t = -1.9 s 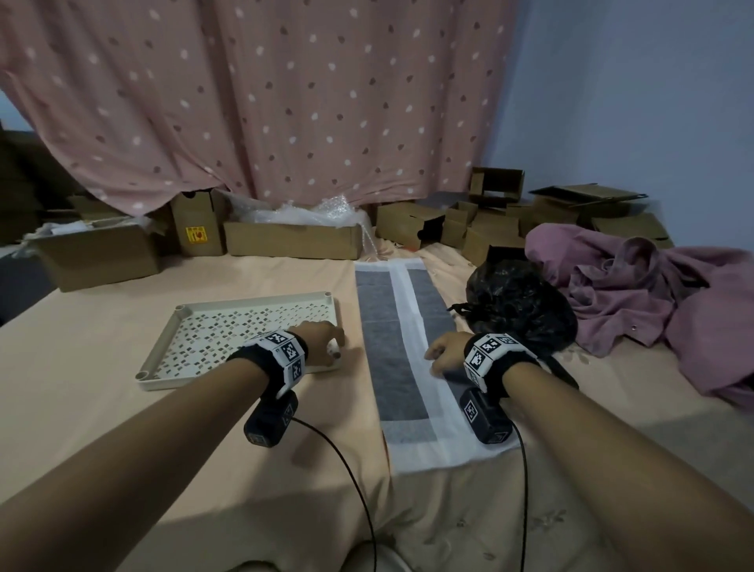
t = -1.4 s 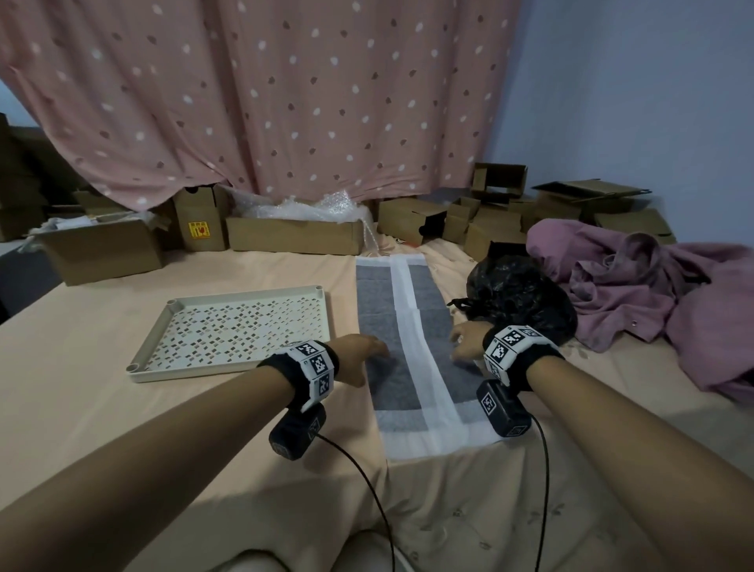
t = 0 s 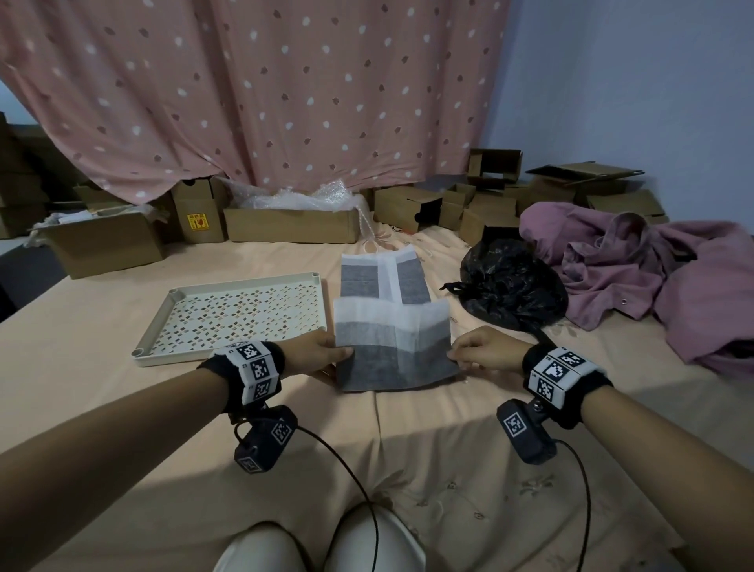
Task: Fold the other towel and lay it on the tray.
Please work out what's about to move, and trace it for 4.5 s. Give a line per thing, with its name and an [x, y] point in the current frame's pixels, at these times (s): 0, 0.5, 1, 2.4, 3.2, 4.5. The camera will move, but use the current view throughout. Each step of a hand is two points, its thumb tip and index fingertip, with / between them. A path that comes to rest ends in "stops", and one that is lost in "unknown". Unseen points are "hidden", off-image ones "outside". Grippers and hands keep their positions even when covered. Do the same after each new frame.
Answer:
gray and white towel: [391, 330] [392, 325] [393, 326] [393, 326] [399, 337] [396, 347]
left hand: [350, 351]/[353, 358] [356, 370]/[344, 364] [358, 390]/[345, 379] [358, 390]/[345, 379] [343, 403]/[344, 402] [355, 294]/[348, 285]
right hand: [449, 361]/[455, 367] [441, 362]/[454, 364] [434, 374]/[447, 359] [428, 374]/[446, 361] [445, 379]/[456, 367] [428, 279]/[429, 270]

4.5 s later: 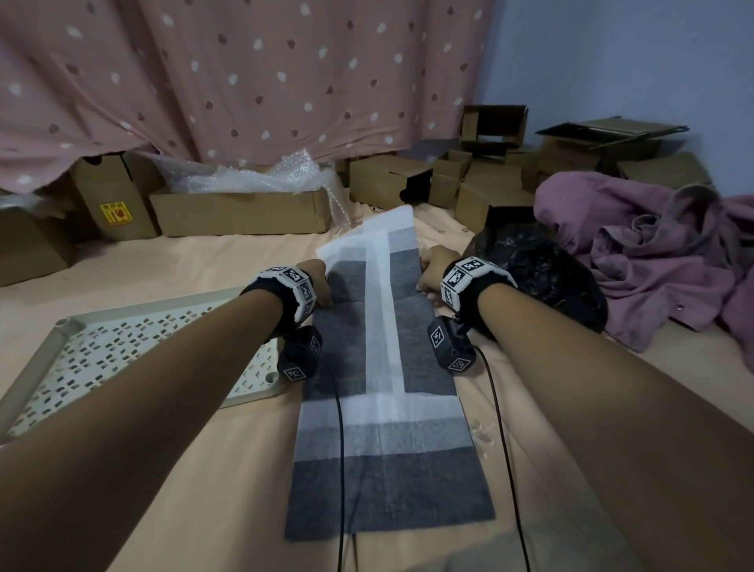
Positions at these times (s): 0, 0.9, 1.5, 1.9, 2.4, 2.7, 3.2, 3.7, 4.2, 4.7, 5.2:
gray and white towel: [382, 372] [382, 393] [383, 400] [385, 399] [383, 399] [382, 394] [383, 385] [371, 381] [314, 320] [253, 296] [156, 338]
left hand: [324, 307]/[315, 294] [299, 305]/[322, 308] [340, 321]/[347, 314] [319, 318]/[322, 316] [362, 361]/[368, 343] [419, 540]/[409, 471] [399, 481]/[398, 459] [329, 419]/[329, 405] [261, 317]/[283, 298] [108, 266]/[123, 252] outside
right hand: [421, 283]/[421, 270] [445, 300]/[432, 307] [378, 322]/[375, 317] [429, 325]/[414, 317] [443, 335]/[425, 324] [446, 342]/[427, 326] [463, 350]/[441, 339] [454, 362]/[433, 343] [442, 308]/[443, 306] [381, 246]/[386, 243] [296, 298]/[281, 284]

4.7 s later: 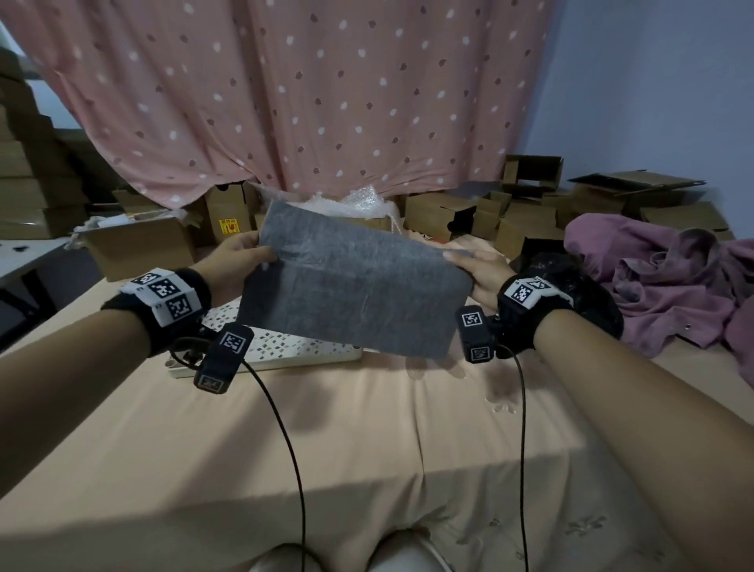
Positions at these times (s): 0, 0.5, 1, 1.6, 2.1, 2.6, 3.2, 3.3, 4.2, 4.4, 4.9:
gray and white towel: [356, 283] [291, 306] [297, 325] [297, 345] [271, 307] [283, 331] [327, 346] [325, 346] [326, 378] stops
left hand: [283, 253]/[294, 245] [203, 277]/[214, 270] [207, 303]/[216, 302] [224, 321]/[221, 321] [196, 286]/[196, 280] [205, 322]/[203, 319] [248, 328]/[239, 324] [238, 331]/[228, 323] [226, 372]/[226, 347] [234, 412]/[250, 365] [238, 427]/[249, 355]
right hand: [444, 256]/[446, 256] [380, 289]/[371, 279] [377, 287]/[377, 291] [362, 317]/[372, 323] [339, 283]/[341, 291] [352, 302]/[357, 302] [394, 330]/[399, 331] [407, 325]/[413, 324] [416, 351]/[415, 329] [409, 390]/[401, 346] [415, 420]/[414, 357]

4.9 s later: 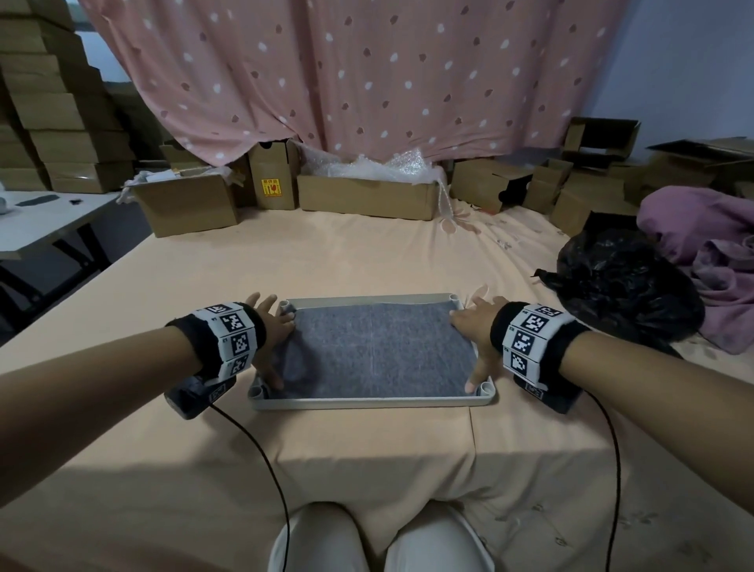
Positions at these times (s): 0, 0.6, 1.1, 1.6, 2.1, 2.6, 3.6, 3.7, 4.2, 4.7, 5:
left hand: [285, 389]/[294, 319] [285, 389]/[294, 318] [345, 383]/[351, 378] [251, 369]/[266, 393] [268, 376]/[264, 390] [341, 341]/[356, 316] [294, 339]/[287, 331] [293, 338]/[289, 329] [264, 372]/[262, 379] [264, 380]/[278, 389] [259, 390]/[278, 402]
right hand: [465, 399]/[463, 333] [457, 397]/[462, 340] [392, 381]/[365, 389] [484, 377]/[474, 392] [477, 381]/[473, 389] [377, 349]/[372, 316] [442, 352]/[460, 333] [442, 351]/[459, 336] [482, 369]/[488, 369] [493, 365]/[483, 379] [489, 381]/[479, 392]

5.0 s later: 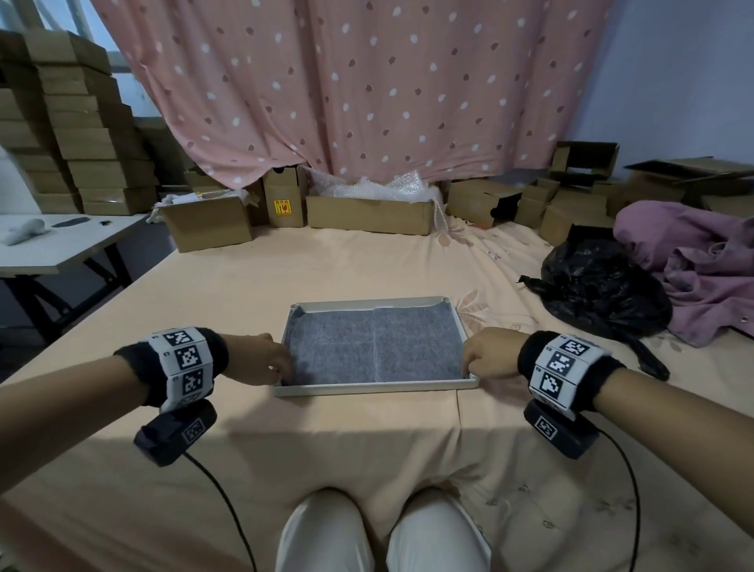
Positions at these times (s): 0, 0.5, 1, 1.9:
left hand: [275, 375]/[291, 388] [318, 338]/[329, 344] [283, 336]/[282, 337] [294, 318]/[301, 310]
right hand: [474, 368]/[466, 380] [426, 335]/[422, 338] [458, 331]/[457, 337] [460, 328]/[453, 321]

